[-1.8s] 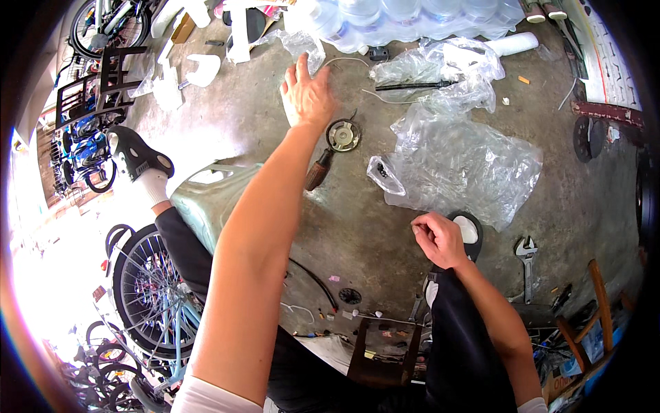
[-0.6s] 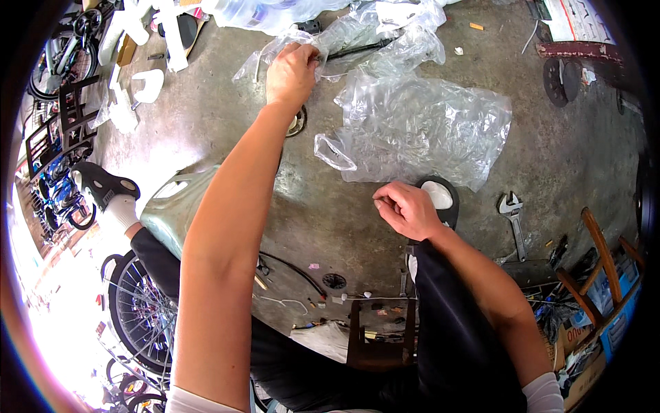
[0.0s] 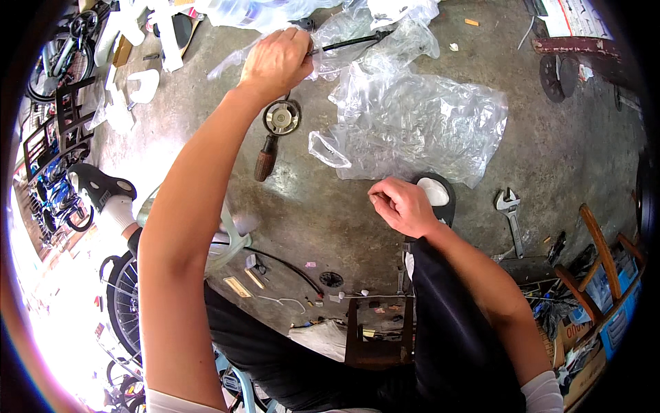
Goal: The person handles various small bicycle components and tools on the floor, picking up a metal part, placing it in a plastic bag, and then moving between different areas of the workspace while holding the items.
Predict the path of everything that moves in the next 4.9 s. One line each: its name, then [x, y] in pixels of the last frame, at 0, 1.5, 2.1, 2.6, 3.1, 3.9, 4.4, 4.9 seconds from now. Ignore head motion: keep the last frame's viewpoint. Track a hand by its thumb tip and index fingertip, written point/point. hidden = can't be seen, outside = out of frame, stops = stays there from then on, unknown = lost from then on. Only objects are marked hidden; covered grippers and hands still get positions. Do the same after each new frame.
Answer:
black metal axle with plastic wrap on one end: [345, 43] [306, 186] [308, 174] [307, 163] [310, 165] [320, 175] [321, 168] [314, 162]
small clear plastic bag: [239, 60] [273, 251] [271, 218] [271, 212] [270, 218] [295, 208] [300, 193] [291, 186]
left hand: [307, 58]/[301, 49] [281, 233]/[287, 230] [277, 203]/[278, 207] [279, 192]/[278, 194] [279, 194]/[279, 198] [289, 204]/[283, 199] [291, 189]/[284, 185] [282, 181]/[276, 176]
right hand: [375, 200]/[376, 197] [347, 153]/[352, 148] [339, 159]/[345, 154] [346, 156]/[357, 153] [340, 169]/[348, 172] [344, 150]/[350, 151] [368, 144]/[361, 140] [332, 161]/[339, 155]

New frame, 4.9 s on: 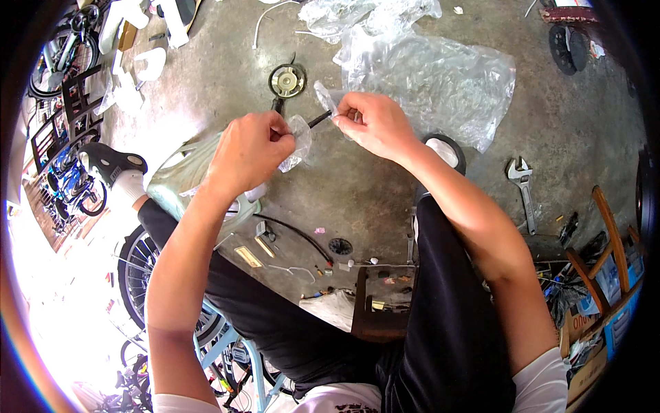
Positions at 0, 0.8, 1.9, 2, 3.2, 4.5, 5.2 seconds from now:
black metal axle with plastic wrap on one end: [319, 120] [325, 122] [353, 121] [355, 120] [550, 136] [548, 151] [557, 182]
small clear plastic bag: [295, 142] [298, 141] [366, 81] stops
round metal band brake: [287, 81] [287, 81] [287, 81] [287, 81] [287, 81] [292, 95] hidden
left hand: [286, 138]/[281, 135] [293, 136]/[285, 132] [298, 132]/[305, 120] [301, 133]/[306, 120] [278, 107]/[259, 98] [299, 106]/[282, 83] [314, 167]/[302, 165]
right hand: [338, 120]/[346, 114] [347, 122]/[345, 111] [368, 132]/[373, 126] [370, 132]/[375, 126] [521, 144]/[525, 133] [517, 159]/[521, 149] [537, 182]/[539, 173]

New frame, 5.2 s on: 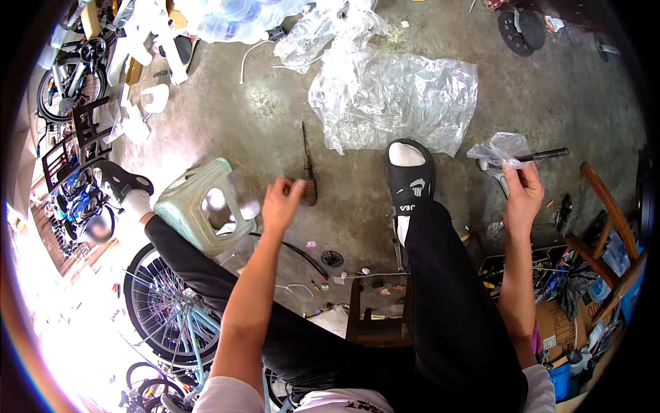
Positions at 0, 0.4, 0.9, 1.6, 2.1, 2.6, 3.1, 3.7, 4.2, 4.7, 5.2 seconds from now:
black metal axle with plastic wrap on one end: [528, 158] [574, 220] [539, 347] [488, 328] [468, 289] [472, 279] [470, 279] [468, 285] [508, 264] [567, 222] [471, 45]
round metal band brake: hidden hidden hidden hidden [511, 385] [507, 383] [471, 393] [490, 371] hidden hidden hidden
screwdriver with brown wooden handle: [309, 178] [279, 190] [598, 258] [548, 257] [524, 255] [524, 255] [524, 255] [524, 255] hidden hidden hidden
left hand: [300, 184]/[290, 184] [275, 172]/[273, 170] [589, 288]/[599, 256] [551, 324]/[549, 309] [498, 380]/[521, 360] [488, 373]/[523, 352] [448, 386]/[472, 359] [485, 364]/[479, 347] outside/[514, 399] [203, 325]/[213, 317] [312, 150]/[302, 139]
right hand: [506, 163]/[508, 155] [560, 223]/[559, 225] [530, 354]/[531, 352] [478, 334]/[480, 334] [460, 297]/[472, 288] [455, 292]/[466, 280] [455, 289]/[458, 287] [457, 293]/[459, 290] [481, 294]/[486, 281] [538, 240]/[540, 237] [439, 70]/[442, 67]

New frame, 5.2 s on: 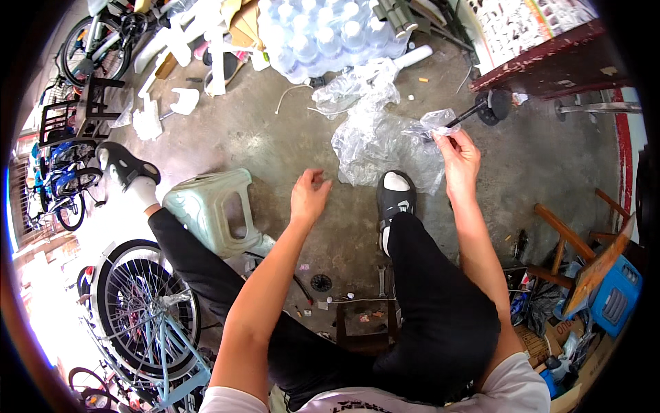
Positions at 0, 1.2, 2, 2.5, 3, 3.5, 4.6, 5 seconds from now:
black metal axle with plastic wrap on one end: [457, 120] [444, 134] [445, 139] [446, 143] stops
crumpled clear plastic bag with white label: [356, 86] [369, 83] [378, 79] [377, 81] [373, 83] [390, 94] [394, 90] [392, 101]
left hand: [327, 182]/[318, 173] [336, 78]/[330, 76] [364, 81]/[362, 82] [359, 81]/[344, 69] [346, 77]/[346, 81] [362, 112]/[365, 110] [388, 94]/[376, 81] [391, 116]/[376, 107]
right hand: [435, 134]/[437, 132] [422, 147]/[424, 137] [424, 150]/[425, 143] [426, 153]/[427, 147] [425, 153]/[426, 147] [424, 156]/[425, 152] stops

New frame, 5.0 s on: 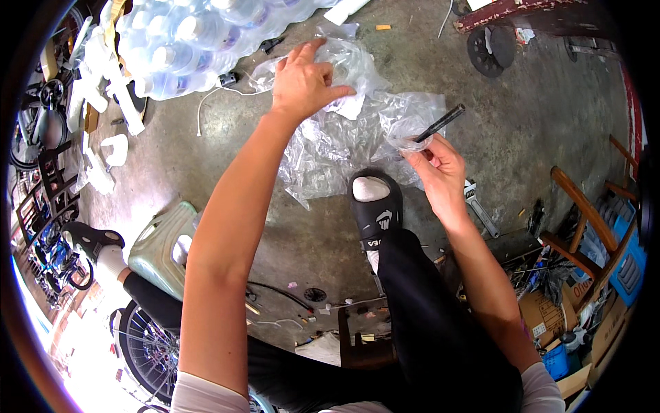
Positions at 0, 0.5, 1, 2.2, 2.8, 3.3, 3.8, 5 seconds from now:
black metal axle with plastic wrap on one end: [430, 130] [431, 130] [436, 132] [466, 133] [459, 132] [457, 133] [450, 137] [448, 141]
large clear plastic bag: [351, 142] [351, 142] [355, 146] [258, 95] [293, 120] [270, 103] [265, 102] [277, 116]
crumpled clear plastic bag with white label: [340, 72] [331, 86] [323, 117] [292, 156] hidden hidden hidden hidden
left hand: [345, 91]/[320, 84] [326, 85]/[327, 67] [314, 121]/[318, 105] [279, 181]/[279, 157] [286, 165]/[278, 152] [289, 154]/[277, 134] [277, 148]/[274, 131] [285, 146]/[269, 133]
right hand: [406, 153]/[405, 144] [404, 154]/[405, 147] [407, 158]/[409, 149] [438, 147]/[438, 136] [433, 149]/[433, 134] [430, 151]/[430, 139] [424, 156]/[423, 144] [421, 160]/[421, 147]

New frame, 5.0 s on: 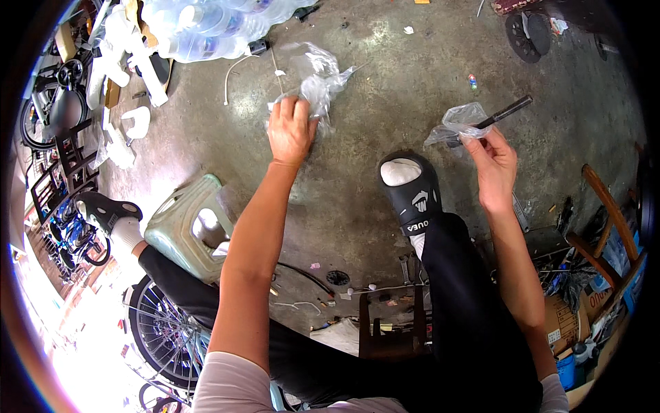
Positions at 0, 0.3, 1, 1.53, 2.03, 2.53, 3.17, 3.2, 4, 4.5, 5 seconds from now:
black metal axle with plastic wrap on one end: [491, 121] [494, 120] [488, 123] [491, 122] [498, 123] [501, 129] [504, 129] [502, 129] [503, 132] [499, 129] [513, 126]
large clear plastic bag: [312, 88] [302, 101] [298, 117] [289, 97] [301, 148] [258, 150] [255, 99] [256, 99] [315, 39] [322, 67] [335, 112]
curved white zip tie: [232, 67] [232, 67] [232, 67] [232, 67] [232, 67] [232, 67] [274, 78] [274, 77] [340, 40] hidden hidden
straight white zip tie: [276, 70] [284, 155] [297, 161] [305, 165] [245, 118] [240, 124] [260, 70] [261, 71] [344, 11] [365, 38] [379, 93]
small black plastic block: [258, 47] [258, 47] [258, 47] [258, 47] [258, 47] [258, 47] [258, 47] [258, 47] [313, 52] [349, 58] [313, 152]
left hand: [320, 118]/[304, 103] [302, 96]/[300, 96] [320, 120]/[297, 101] [291, 98]/[284, 98] [277, 125]/[289, 123] [264, 137]/[258, 147] [264, 94]/[250, 93] [265, 96]/[250, 94] [324, 44]/[313, 24] [331, 75]/[322, 56] [339, 118]/[330, 97]
right hand: [464, 138]/[464, 125] [468, 137]/[469, 123] [463, 141]/[462, 127] [465, 138]/[465, 124] [472, 138]/[472, 125] [479, 142]/[480, 129] [479, 143]/[481, 130] [478, 144]/[480, 130] [477, 148]/[479, 135] [473, 143]/[473, 132] [487, 141]/[487, 135]

